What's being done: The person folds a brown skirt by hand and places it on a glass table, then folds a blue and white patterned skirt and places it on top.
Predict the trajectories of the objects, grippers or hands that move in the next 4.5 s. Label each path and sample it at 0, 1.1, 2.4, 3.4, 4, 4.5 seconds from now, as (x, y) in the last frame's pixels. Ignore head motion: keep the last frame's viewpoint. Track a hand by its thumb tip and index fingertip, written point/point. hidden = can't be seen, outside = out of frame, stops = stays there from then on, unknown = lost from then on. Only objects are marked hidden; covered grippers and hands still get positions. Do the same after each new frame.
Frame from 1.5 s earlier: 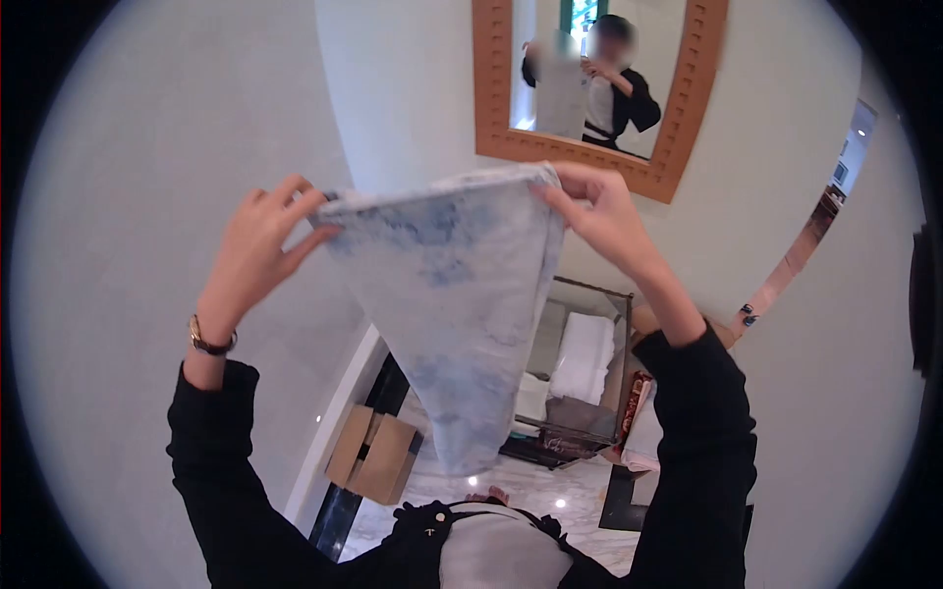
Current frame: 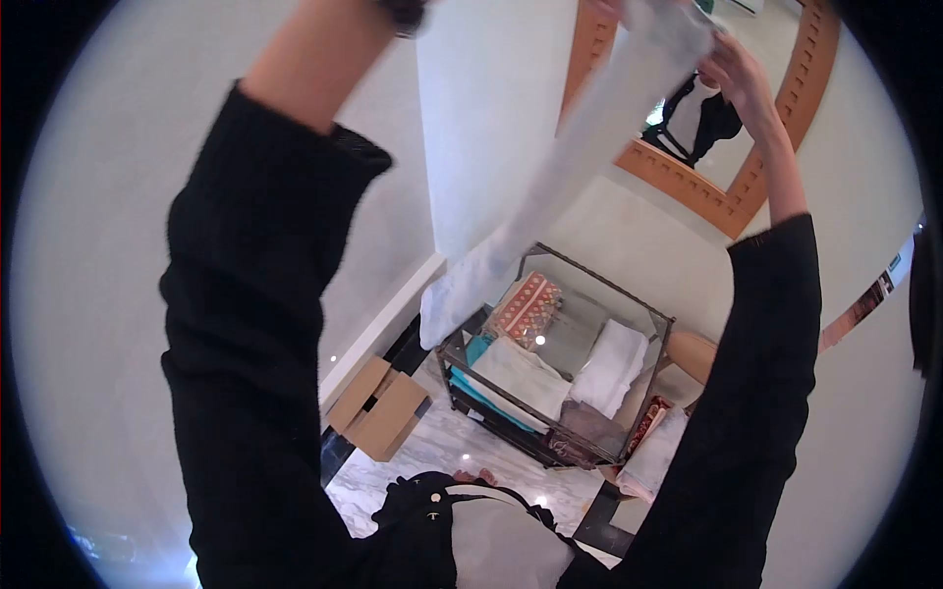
pale white and blue patterned garment: hidden (672, 395) (529, 327) (544, 345) (569, 362) (580, 373)

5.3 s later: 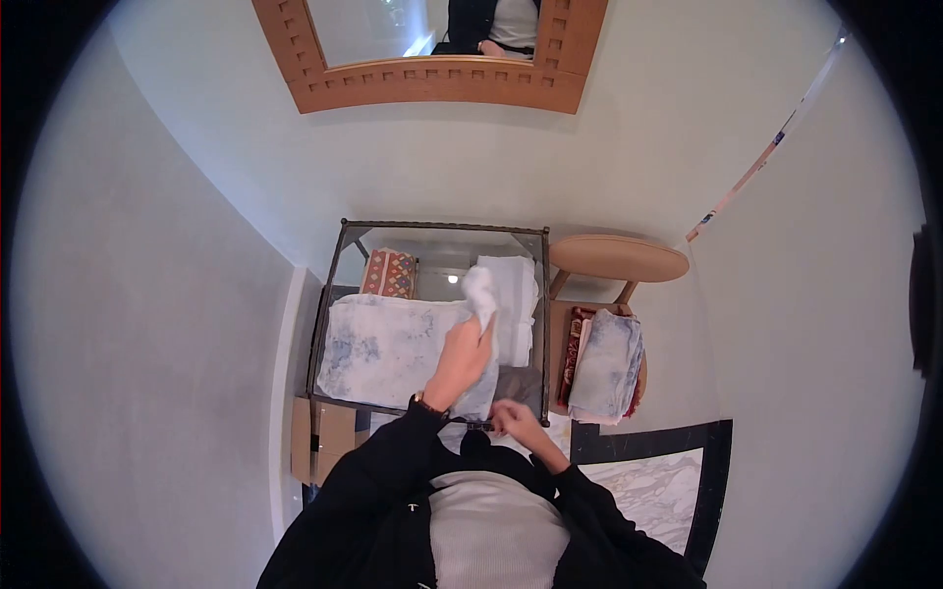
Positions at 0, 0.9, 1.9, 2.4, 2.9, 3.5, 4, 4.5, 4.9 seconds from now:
pale white and blue patterned garment: (413, 350) (437, 320) (460, 349) (452, 350) (402, 354) (399, 358) (397, 359) (444, 347) (465, 349)
left hand: (494, 319)/(484, 331) (302, 258)/(325, 249) (344, 358)/(339, 354) (342, 375)/(330, 354) (342, 371)/(343, 365) (369, 358)/(355, 354) (348, 365)/(331, 360) (401, 373)/(389, 368) (439, 379)/(430, 350)
right hand: (494, 409)/(485, 414) (553, 316)/(540, 307) (592, 338)/(570, 332) (563, 319)/(567, 293) (376, 382)/(371, 347) (455, 380)/(450, 354) (442, 377)/(458, 349) (499, 343)/(502, 327) (517, 342)/(520, 335)

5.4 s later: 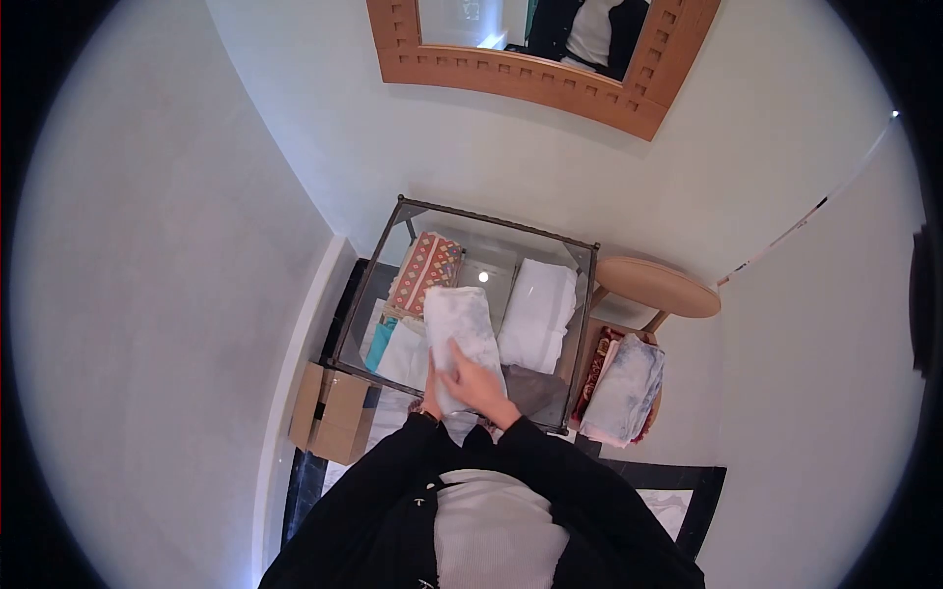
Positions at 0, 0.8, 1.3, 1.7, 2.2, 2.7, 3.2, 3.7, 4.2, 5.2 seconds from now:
pale white and blue patterned garment: (463, 342) (458, 348) (465, 354) (525, 317) (571, 271) (560, 265) (558, 276) stops
blue patterned garment with elastic waist: (623, 389) (623, 389) (623, 389) (623, 389) (623, 389) (623, 389) (623, 389) (623, 389) (626, 389) (465, 419)
left hand: (461, 383)/(462, 356) (436, 364)/(423, 355) (445, 356)/(451, 357) (499, 337)/(496, 326) (492, 360)/(497, 352) (504, 363)/(511, 356) (501, 369)/(507, 364) (499, 378)/(505, 374) (484, 396)/(492, 390) (428, 354)/(485, 368)
right hand: (447, 374)/(458, 339) (467, 383)/(473, 355) (486, 350)/(483, 346) (544, 318)/(544, 303) (586, 275)/(603, 267) (568, 276)/(588, 258) (607, 328)/(619, 325) (599, 427)/(611, 431) (619, 406)/(615, 407) (454, 492)/(455, 464)

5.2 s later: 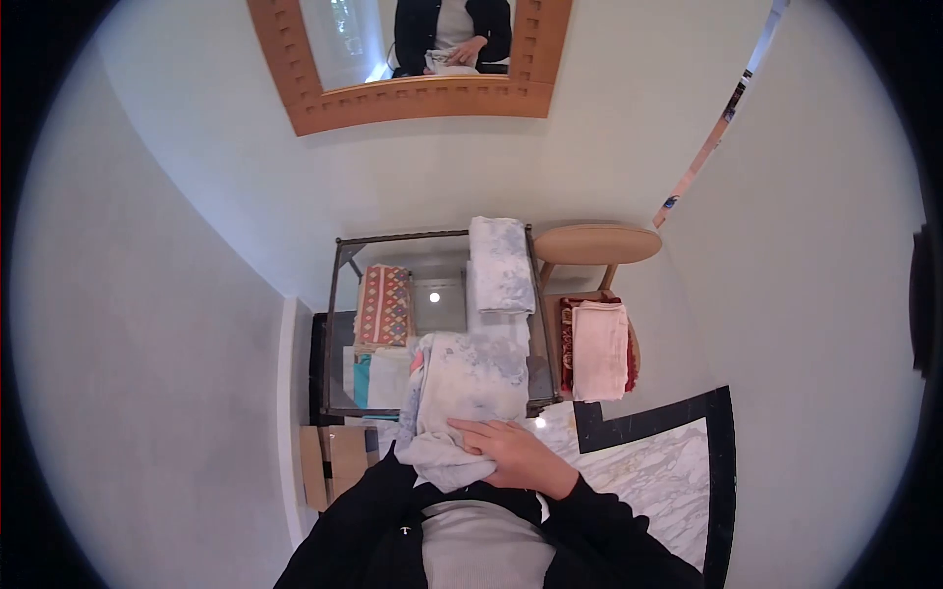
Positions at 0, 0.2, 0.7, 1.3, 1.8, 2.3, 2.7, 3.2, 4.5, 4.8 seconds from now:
blue patterned garment with elastic waist: (463, 405) (408, 425) (414, 437) (398, 461) (438, 448) (471, 456) (470, 452) (425, 466) (350, 536) (351, 514)
left hand: (411, 358)/(463, 351) (373, 388)/(426, 391) (440, 480)/(420, 416) (336, 414)/(357, 398) (460, 466)/(445, 437) (434, 427)/(445, 410) (417, 421)/(426, 402) (343, 438)/(373, 431) (149, 478)/(180, 483) (96, 428)/(110, 434)
right hand: (479, 474)/(469, 447) (447, 484)/(439, 449) (463, 438)/(433, 420) (468, 444)/(447, 421) (491, 441)/(467, 427) (509, 445)/(479, 430) (523, 435)/(495, 420) (514, 427)/(520, 401) (512, 493)/(515, 472) (556, 438)/(546, 421)

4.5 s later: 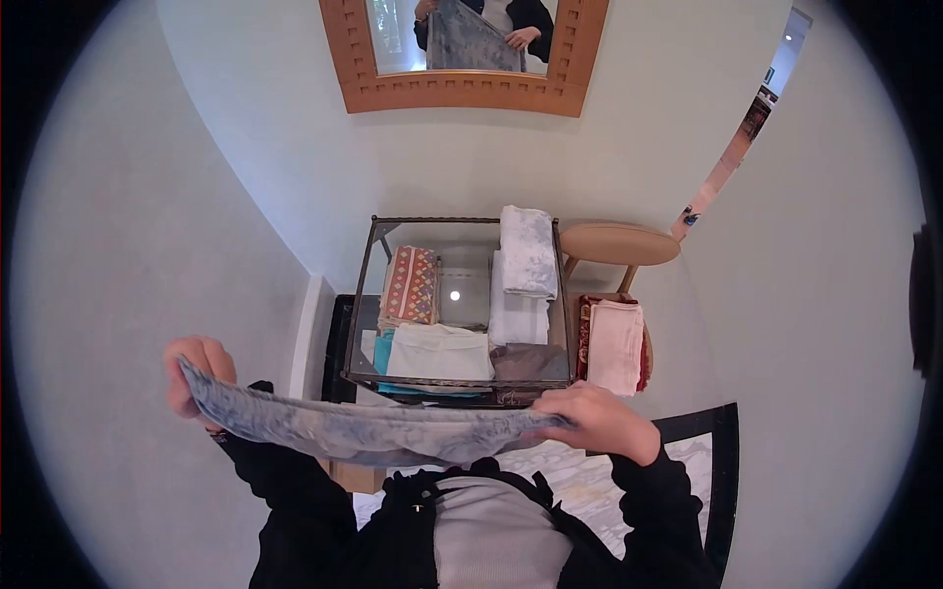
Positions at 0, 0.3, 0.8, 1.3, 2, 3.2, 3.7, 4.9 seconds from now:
blue patterned garment with elastic waist: (383, 433) (391, 403) (429, 372) (477, 371) (567, 364) (479, 372) (457, 354) (345, 305)
left hand: (171, 370)/(202, 385) (125, 317)/(138, 326) (143, 290)/(149, 291) (184, 437)/(197, 429) (526, 553)/(564, 536) (410, 436)/(395, 402) (295, 348)/(280, 332) (138, 236)/(145, 237)
right hand: (536, 433)/(540, 413) (582, 375)/(574, 356) (672, 284)/(669, 279) (651, 138)/(654, 166) (570, 139)/(578, 161) (587, 286)/(572, 262) (616, 232)/(598, 212) (431, 86)/(410, 112)

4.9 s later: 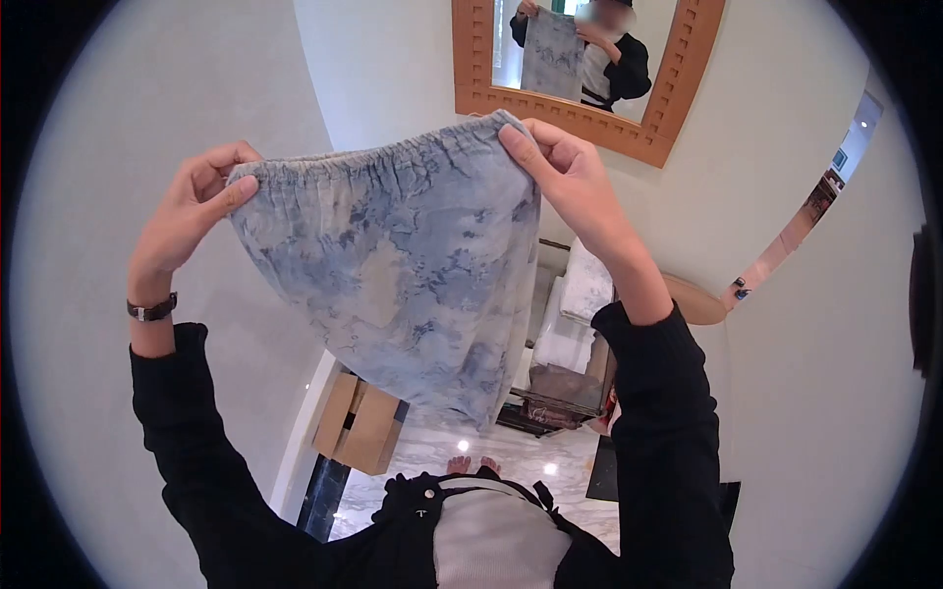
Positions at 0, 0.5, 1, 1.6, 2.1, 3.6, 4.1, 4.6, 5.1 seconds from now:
blue patterned garment with elastic waist: (410, 280) (435, 265) (406, 301) (378, 308) (383, 313) (606, 316) (603, 322) (604, 336) (569, 320)
left hand: (260, 184)/(263, 186) (278, 163)/(286, 165) (253, 176)/(260, 173) (238, 214)/(246, 213) (221, 208)/(233, 202) (722, 215)/(727, 211) (722, 253)/(728, 252) (713, 260)/(722, 257) (611, 388)/(628, 337)
right hand: (508, 132)/(490, 147) (513, 130)/(505, 147) (476, 146)/(481, 151) (451, 154)/(456, 160) (416, 173)/(421, 183) (685, 322)/(696, 304) (688, 291)/(693, 287) (704, 285)/(697, 296) (736, 291)/(720, 295)

